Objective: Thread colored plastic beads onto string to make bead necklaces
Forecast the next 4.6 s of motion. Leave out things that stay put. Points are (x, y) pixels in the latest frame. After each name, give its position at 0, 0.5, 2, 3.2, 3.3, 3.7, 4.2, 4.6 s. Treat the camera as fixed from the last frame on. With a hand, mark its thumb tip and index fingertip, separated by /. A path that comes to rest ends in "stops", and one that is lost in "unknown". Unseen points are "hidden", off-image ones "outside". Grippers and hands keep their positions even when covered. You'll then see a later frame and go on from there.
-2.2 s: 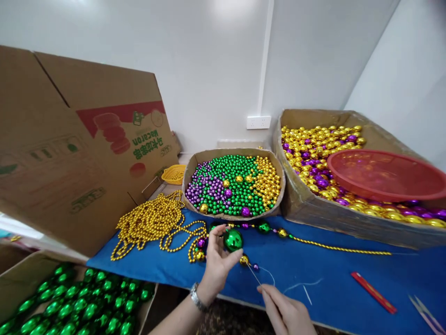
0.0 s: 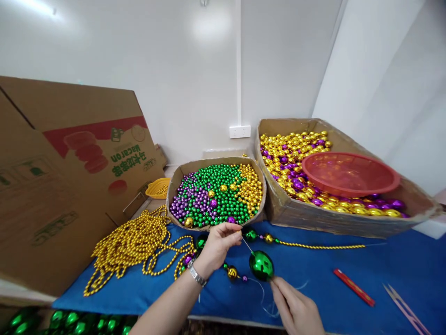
long beading needle: (249, 248) (252, 255) (256, 239) (245, 252) (245, 252) (246, 253) (249, 257) (249, 258)
large green bead: (261, 266) (262, 267) (253, 285) stops
small gold bead: (240, 234) (250, 250) (263, 298) stops
medium purple bead: (231, 221) (231, 221) hidden (229, 226) (228, 226) (228, 226) (235, 235) (238, 241)
left hand: (242, 234)/(240, 229) (249, 245)/(248, 236) (239, 216)/(237, 214) (223, 221)/(224, 219) (223, 221)/(223, 220) (225, 224)/(222, 220) (235, 235)/(227, 223) (237, 240)/(230, 227)
right hand: (275, 287)/(266, 280) (275, 283)/(267, 276) (268, 260)/(260, 256) (264, 277)/(256, 270) (265, 277)/(256, 270) (264, 281)/(255, 273) (266, 277)/(256, 272) (263, 277)/(254, 269)

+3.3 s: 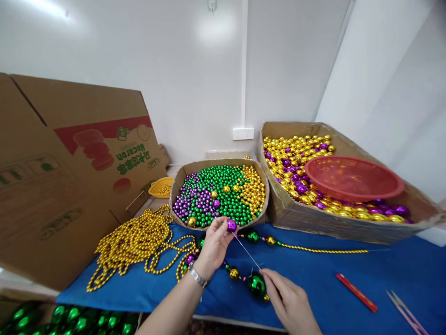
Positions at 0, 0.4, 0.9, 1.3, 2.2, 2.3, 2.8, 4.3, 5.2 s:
long beading needle: (248, 252) (249, 254) (252, 258) (252, 258) (251, 245) (252, 244) (253, 244) (250, 249) (241, 246)
medium purple bead: (231, 226) (231, 226) (238, 236) (241, 241) (261, 258) (262, 259) (262, 258) (259, 262) (254, 264)
small green bead: hidden hidden hidden hidden hidden hidden hidden (236, 226) (244, 250)
medium gold bead: (192, 221) (192, 221) (192, 221) (192, 221) (192, 221) (192, 221) (192, 221) (192, 221) (211, 225)
left hand: (227, 221)/(227, 220) (228, 224)/(225, 220) (238, 235)/(230, 223) (241, 240)/(233, 227) (225, 214)/(228, 215) (224, 212)/(229, 211) (230, 219)/(238, 218) (235, 224)/(233, 225) (211, 221)/(211, 216)

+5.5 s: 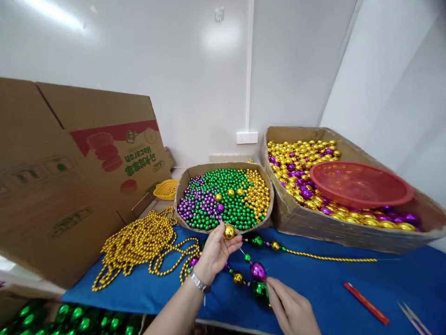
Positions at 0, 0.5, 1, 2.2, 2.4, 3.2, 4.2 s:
long beading needle: (244, 254) (245, 253) (255, 259) (261, 253) (258, 253) (279, 258) (300, 253)
medium purple bead: (258, 272) (259, 272) (262, 269) (273, 269) (270, 269) (288, 271) (275, 290)
small green bead: (247, 258) (249, 258) (253, 255) (264, 256) (261, 256) (280, 261) hidden
medium gold bead: (229, 232) (233, 234) (242, 241) (256, 245) (252, 245) (271, 252) (290, 293)
small purple bead: hidden hidden hidden hidden (233, 222) (263, 243) (296, 293)
left hand: (224, 221)/(232, 227) (225, 222)/(234, 228) (238, 234)/(241, 234) (232, 214)/(232, 214) (233, 219)/(237, 218) (268, 240)/(265, 238) (290, 237)/(286, 222)
right hand: (271, 289)/(262, 280) (273, 289)/(264, 280) (274, 288)/(267, 280) (285, 276)/(276, 258) (282, 279)/(274, 260) (297, 279)/(289, 260) (306, 271)/(300, 268)

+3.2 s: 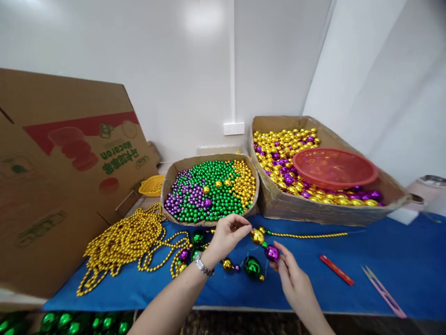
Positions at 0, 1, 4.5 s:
long beading needle: (263, 243) (282, 236) (232, 271)
multicolored bead necklace strand: (226, 264) (216, 252) (214, 261)
medium purple bead: (272, 253) (252, 266) (252, 266)
small green bead: (265, 245) hidden (258, 263)
medium gold bead: (257, 237) (270, 267) (270, 267)
small purple bead: (250, 230) (278, 268) (278, 268)
left hand: (251, 227)/(249, 225) (270, 223)/(267, 209) (202, 238)/(203, 238)
right hand: (279, 259)/(272, 243) (286, 251)/(281, 249) (252, 299)/(245, 289)

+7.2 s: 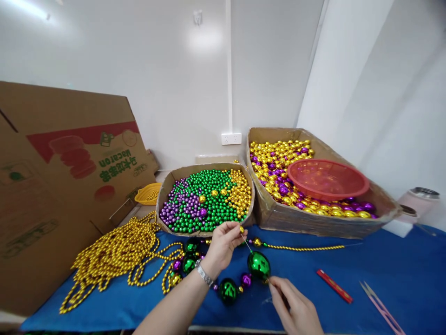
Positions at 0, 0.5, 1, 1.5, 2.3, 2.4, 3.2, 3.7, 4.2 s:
long beading needle: (249, 248) (260, 255) (273, 262) (254, 250) (244, 258) (245, 258) (251, 248) (248, 250) (249, 251)
large green bead: (259, 266) (283, 270) (264, 299) stops
small gold bead: (242, 230) (274, 255) hidden hidden (262, 317) stops
medium purple bead: (203, 213) (203, 213) (203, 213) (206, 212) (230, 231) (230, 231) (260, 264) (258, 265) (258, 267)
left hand: (241, 227)/(239, 226) (276, 251)/(273, 251) (264, 240)/(264, 240) (212, 215)/(212, 208) (228, 228)/(227, 222) (231, 231)/(228, 224) (220, 221)/(223, 219) (229, 221)/(232, 219) (236, 227)/(239, 225)
right hand: (273, 287)/(267, 282) (295, 284)/(291, 275) (279, 272)/(272, 266) (270, 279)/(263, 270) (265, 287)/(256, 278) (264, 287)/(255, 278) (272, 283)/(264, 273) stops

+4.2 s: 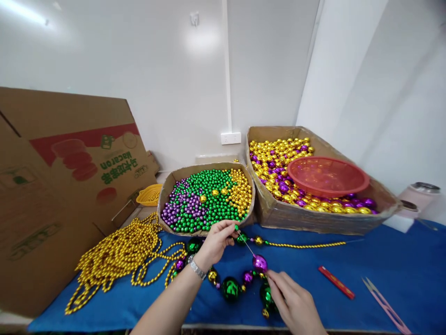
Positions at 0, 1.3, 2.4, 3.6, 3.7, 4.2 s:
long beading needle: (250, 249) (281, 246) (297, 248) (397, 279) (402, 278) (430, 274)
multicolored bead necklace strand: (210, 272) (210, 272) (210, 257) (220, 252) (221, 252) (226, 250)
medium purple bead: (259, 264) (282, 263) hidden (277, 264) stops
small green bead: (236, 227) (257, 226) hidden hidden hidden (277, 257)
left hand: (237, 226)/(240, 224) (257, 223)/(258, 222) (296, 263)/(299, 266) (289, 235)/(287, 241) stops
right hand: (273, 282)/(264, 272) (296, 282)/(286, 270) (300, 259)/(298, 256) (406, 263)/(409, 264) unknown

